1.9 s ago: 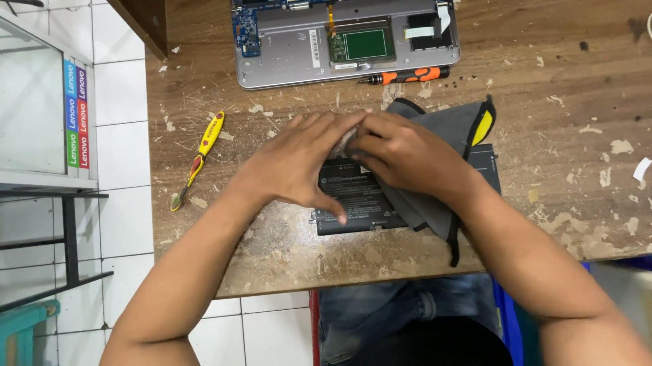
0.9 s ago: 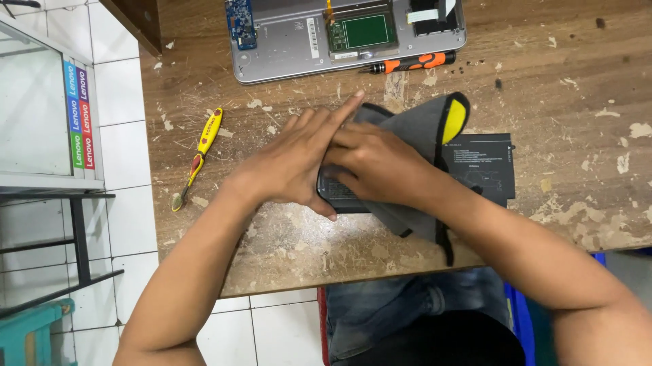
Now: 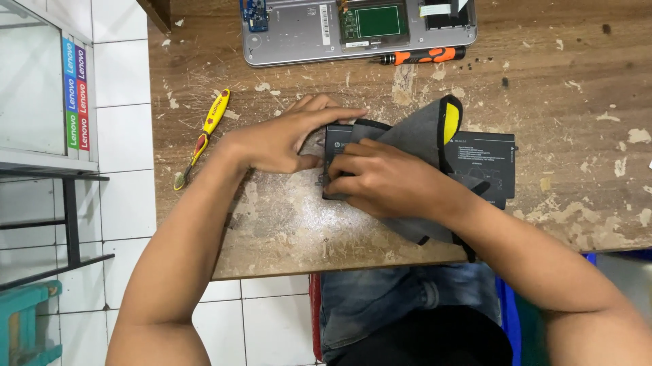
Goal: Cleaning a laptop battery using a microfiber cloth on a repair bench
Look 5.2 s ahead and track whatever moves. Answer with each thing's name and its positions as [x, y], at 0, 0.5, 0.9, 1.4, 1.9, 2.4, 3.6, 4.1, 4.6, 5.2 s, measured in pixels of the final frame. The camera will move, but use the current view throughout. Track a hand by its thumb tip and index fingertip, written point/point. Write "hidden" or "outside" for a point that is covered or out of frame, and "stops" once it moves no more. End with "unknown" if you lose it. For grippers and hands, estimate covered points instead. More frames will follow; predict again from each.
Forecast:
grey and yellow microfiber cloth: [416, 163] [420, 164] [437, 162] [538, 171] [555, 175] [541, 189] [558, 158] [469, 147] [416, 153] [417, 167]
left hand: [322, 170]/[361, 113] [329, 167]/[362, 111] [330, 169]/[361, 111] [332, 168]/[369, 108] [334, 165]/[372, 112] [336, 166]/[365, 117] [334, 165]/[372, 108] [332, 166]/[369, 100] [333, 168]/[352, 86] [316, 156]/[352, 99]
right hand: [349, 197]/[335, 191] [359, 208]/[347, 208] [383, 204]/[368, 206] [472, 187]/[453, 189] [486, 192]/[461, 194] [468, 199]/[442, 201] [474, 128]/[468, 116] [382, 132]/[384, 120] [331, 141]/[330, 132] [344, 184]/[335, 181]

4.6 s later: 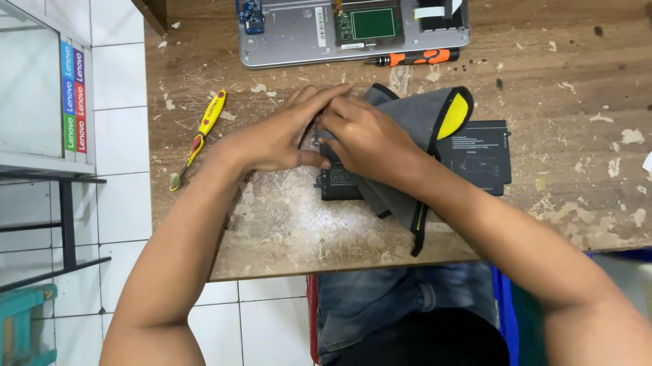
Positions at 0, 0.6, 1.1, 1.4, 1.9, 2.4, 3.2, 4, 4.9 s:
grey and yellow microfiber cloth: [413, 153] [414, 166] [407, 158] [413, 152] [406, 160] [532, 153] [476, 201] [559, 183] [596, 182]
left hand: [330, 168]/[348, 86] [313, 156]/[349, 99] [311, 150]/[345, 100] [311, 184]/[346, 99] [327, 207]/[355, 98] [332, 197]/[356, 115] [333, 195]/[357, 139] [329, 191]/[367, 141] [330, 191]/[366, 142]
right hand: [328, 142]/[327, 132] [341, 184]/[332, 180] [329, 171]/[320, 166] [332, 144]/[326, 138] [324, 160]/[320, 154] [455, 128]/[453, 119] [392, 195]/[379, 190] [482, 187]/[468, 182] [524, 170]/[499, 169]

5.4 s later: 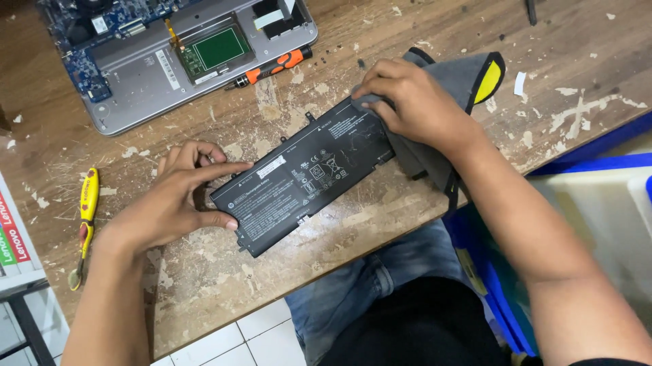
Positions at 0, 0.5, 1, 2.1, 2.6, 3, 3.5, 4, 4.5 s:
black laptop battery: [306, 173] [313, 180] [323, 177] [258, 179] stops
grey and yellow microfiber cloth: [444, 120] [453, 130] [463, 134] [410, 137] [411, 124] [412, 126] [405, 129] [400, 135] [399, 135]
left hand: [235, 230]/[253, 169] [235, 228]/[253, 174] [319, 242]/[311, 160] [291, 203]/[291, 134] [320, 168]/[303, 121] [319, 165]/[300, 132] [319, 163]/[299, 131] [294, 147]/[296, 135] [300, 149]/[295, 140]
right hand: [365, 106]/[356, 97] [381, 123]/[368, 115] [378, 121]/[370, 112] [336, 126]/[323, 128] [340, 124]/[328, 124] [354, 136]/[336, 136] [339, 148]/[319, 144] [336, 154]/[312, 147] [334, 156]/[315, 151]

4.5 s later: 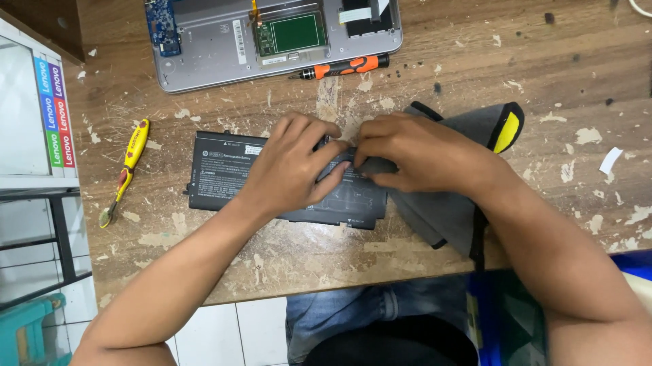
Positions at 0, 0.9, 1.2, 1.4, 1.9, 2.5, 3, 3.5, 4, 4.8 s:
grey and yellow microfiber cloth: [453, 178] [460, 177] [459, 180] [458, 180] [457, 182] [449, 182] [446, 180] [447, 179] [458, 170] [440, 177]
left hand: [346, 162]/[342, 150] [344, 166]/[345, 143] [344, 165]/[345, 143] [343, 165]/[345, 144] [322, 152]/[345, 129] [306, 151]/[323, 136] [305, 147]/[324, 137] [305, 145]/[324, 137] [311, 146]/[325, 139] [313, 147]/[325, 141]
right hand: [377, 177]/[359, 166] [385, 187]/[368, 180] [385, 195]/[368, 187] [393, 214]/[372, 213] [377, 189]/[362, 183] [370, 167]/[360, 149] [366, 166]/[356, 150] [368, 167]/[357, 152] [388, 182]/[364, 173] [375, 208]/[353, 200]

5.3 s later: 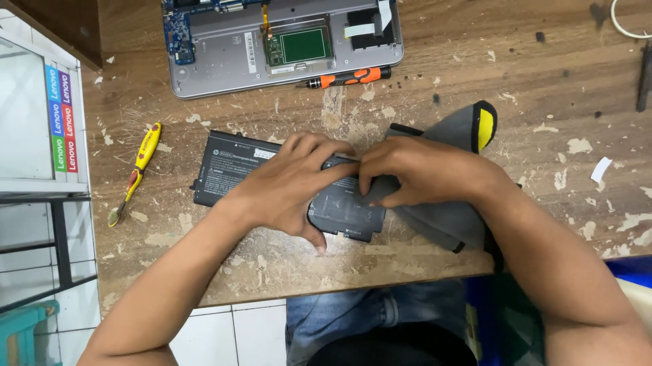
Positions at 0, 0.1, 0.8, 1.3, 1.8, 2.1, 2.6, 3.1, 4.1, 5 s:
black laptop battery: [291, 185] [291, 184] [301, 162] stops
grey and yellow microfiber cloth: [446, 180] [447, 180] [444, 158] [452, 165] [451, 168] [451, 166] [447, 167] [435, 165] [436, 173] [428, 181]
left hand: [322, 262]/[358, 169] [336, 248]/[359, 166] [346, 217]/[350, 120] [342, 212]/[352, 123] [345, 212]/[352, 123] [343, 213]/[350, 123] [342, 211]/[352, 123] [343, 210]/[353, 122] [345, 213]/[352, 126] [347, 190]/[355, 131]
right hand: [379, 210]/[366, 196] [379, 209]/[367, 196] [366, 176]/[357, 168] [383, 187]/[371, 179] [386, 181]/[369, 172] [393, 191]/[374, 187] [376, 165]/[364, 153] [362, 141]/[355, 130] [370, 204]/[355, 200] [352, 203]/[340, 196]

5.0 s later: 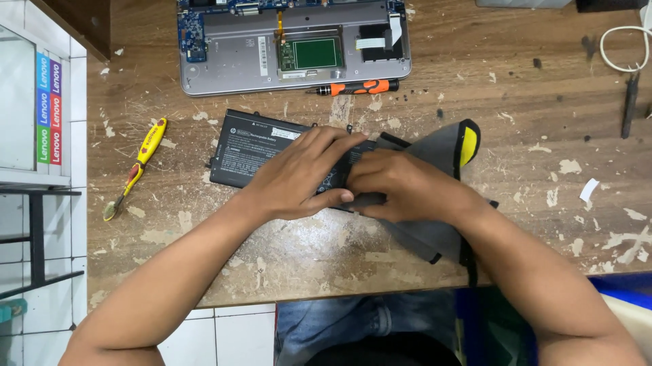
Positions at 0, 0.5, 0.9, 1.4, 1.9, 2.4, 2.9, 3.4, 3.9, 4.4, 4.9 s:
black laptop battery: [308, 166] [307, 164] [308, 165] [308, 165] [309, 164] [303, 174] [289, 184] [308, 160] [336, 170] [342, 178] [346, 182]
grey and yellow microfiber cloth: [433, 191] [429, 192] [435, 191] [456, 186] [464, 187] [461, 188] [467, 191] [467, 188] [465, 185] [447, 186] [431, 185]
left hand: [355, 195]/[364, 138] [352, 197]/[364, 143] [352, 195]/[365, 144] [357, 221]/[358, 142] [344, 217]/[351, 141] [342, 217]/[340, 123] [343, 182]/[316, 138] [311, 116]/[300, 116] [311, 118]/[313, 125] [307, 120]/[329, 120] [280, 116]/[347, 122]
right hand: [357, 209]/[347, 201] [367, 225]/[356, 226] [379, 229]/[363, 226] [395, 212]/[376, 206] [392, 172]/[383, 157] [388, 152]/[395, 139] [401, 153]/[398, 142] [402, 158]/[399, 147] [395, 154]/[385, 138] [386, 138]/[385, 127] [375, 146]/[370, 135]

